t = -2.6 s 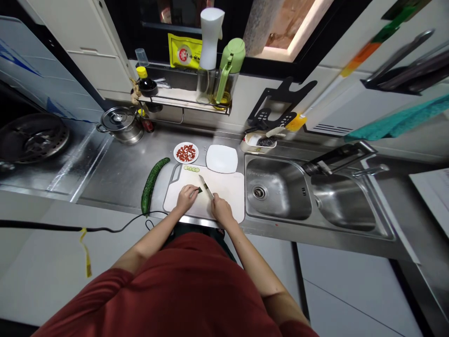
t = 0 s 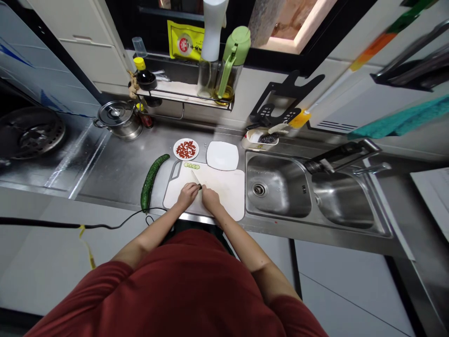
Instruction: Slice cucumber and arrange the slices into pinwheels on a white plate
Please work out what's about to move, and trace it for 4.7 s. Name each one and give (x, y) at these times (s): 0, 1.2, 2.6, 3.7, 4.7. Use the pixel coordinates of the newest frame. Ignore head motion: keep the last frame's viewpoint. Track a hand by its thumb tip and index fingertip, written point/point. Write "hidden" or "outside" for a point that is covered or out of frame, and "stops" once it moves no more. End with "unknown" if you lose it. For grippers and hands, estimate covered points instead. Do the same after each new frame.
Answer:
kitchen knife with black handle: (199, 183) (199, 183) (200, 184) (199, 183) (209, 194)
right hand: (206, 194)/(203, 189) (206, 193)/(203, 189) (207, 195)/(204, 191) (205, 193)/(203, 189) (217, 206)/(215, 202)

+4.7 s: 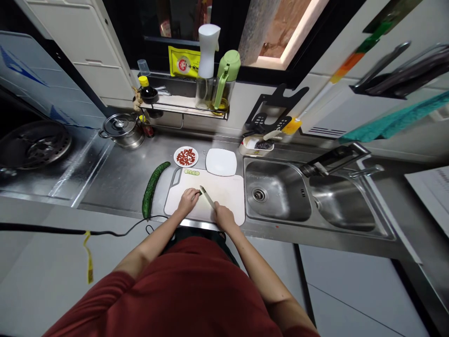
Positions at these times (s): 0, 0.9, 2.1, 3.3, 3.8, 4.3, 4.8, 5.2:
kitchen knife with black handle: (209, 199) (220, 197) (218, 198) (220, 198) (219, 196) (217, 190) (211, 195) (205, 195)
thin cucumber slice: hidden (211, 188) (197, 174) stops
left hand: (198, 194)/(201, 192) (209, 188)/(208, 179) (196, 175)/(195, 173) (196, 169)/(199, 166) (194, 187)/(195, 186) (197, 194)/(199, 191) stops
right hand: (218, 211)/(215, 207) (223, 197)/(217, 189) (227, 200)/(221, 193) (230, 205)/(226, 195) (229, 204)/(225, 195) (223, 200)/(220, 196) (216, 203)/(215, 203) (212, 205)/(211, 205)

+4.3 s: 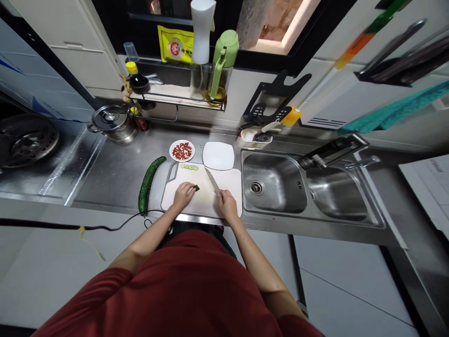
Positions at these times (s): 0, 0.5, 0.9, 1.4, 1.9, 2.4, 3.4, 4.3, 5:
kitchen knife with black handle: (215, 185) (208, 190) (202, 190) (202, 191) (203, 193) (201, 190) (198, 188) stops
right hand: (220, 195)/(217, 191) (213, 198)/(213, 198) (209, 201)/(208, 200) (211, 203)/(207, 201) (212, 205)/(209, 203) (211, 201)/(206, 199) (208, 199)/(204, 196) (206, 196)/(202, 193) (205, 195)/(202, 192)

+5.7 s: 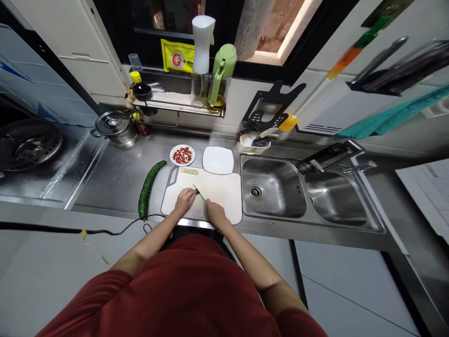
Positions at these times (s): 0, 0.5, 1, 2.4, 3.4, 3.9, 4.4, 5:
kitchen knife with black handle: (202, 197) (195, 188) (202, 196) (204, 196) (215, 198) (220, 199) stops
thin cucumber slice: hidden hidden hidden hidden (201, 182) (198, 173) stops
left hand: (195, 194)/(198, 192) (195, 194)/(198, 192) (195, 195)/(198, 192) (194, 193)/(195, 189) (199, 182)/(198, 181) (195, 172)/(197, 171) (197, 173)/(199, 172) (195, 173)/(196, 169)
right hand: (211, 208)/(208, 206) (203, 197)/(200, 194) (211, 208)/(208, 206) (214, 204)/(211, 202) (223, 200)/(220, 194) (229, 204)/(226, 197) stops

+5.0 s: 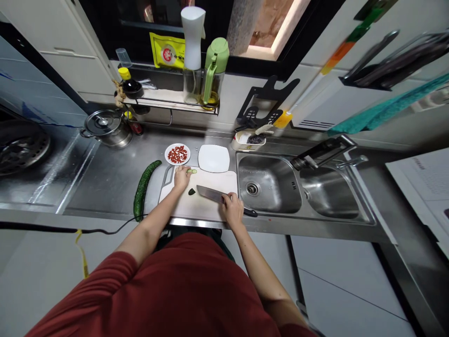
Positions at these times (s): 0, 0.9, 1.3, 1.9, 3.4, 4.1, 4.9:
kitchen knife with black handle: (216, 197) (216, 196) (213, 194) (213, 194) (214, 187) (201, 194) (197, 194)
small pale cucumber sliver: hidden hidden (180, 167) (163, 166) stops
left hand: (190, 172)/(191, 168) (186, 168)/(185, 168) (181, 167)/(181, 167) (162, 167)/(161, 167) (173, 182)/(173, 179) (191, 194)/(193, 191) (191, 194)/(194, 191)
right hand: (226, 203)/(223, 195) (225, 203)/(222, 195) (223, 201)/(220, 194) (223, 202)/(220, 195) (219, 198)/(217, 195) (206, 202)/(206, 203) (205, 204)/(204, 204)

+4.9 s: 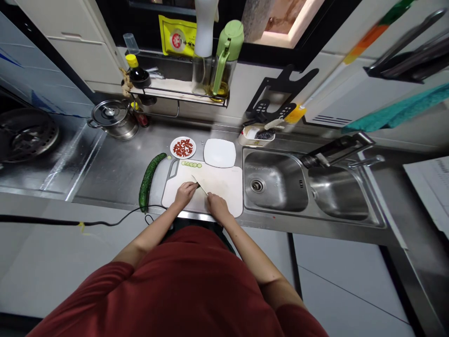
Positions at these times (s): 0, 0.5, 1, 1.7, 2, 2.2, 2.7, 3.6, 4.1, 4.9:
right hand: (210, 199)/(208, 198) (212, 201)/(208, 197) (212, 201)/(208, 198) (213, 201)/(208, 199) (210, 198)/(206, 195) (209, 195)/(204, 191) (209, 196)/(205, 193) (209, 197)/(206, 194) (208, 195)/(203, 191) (211, 201)/(208, 198)

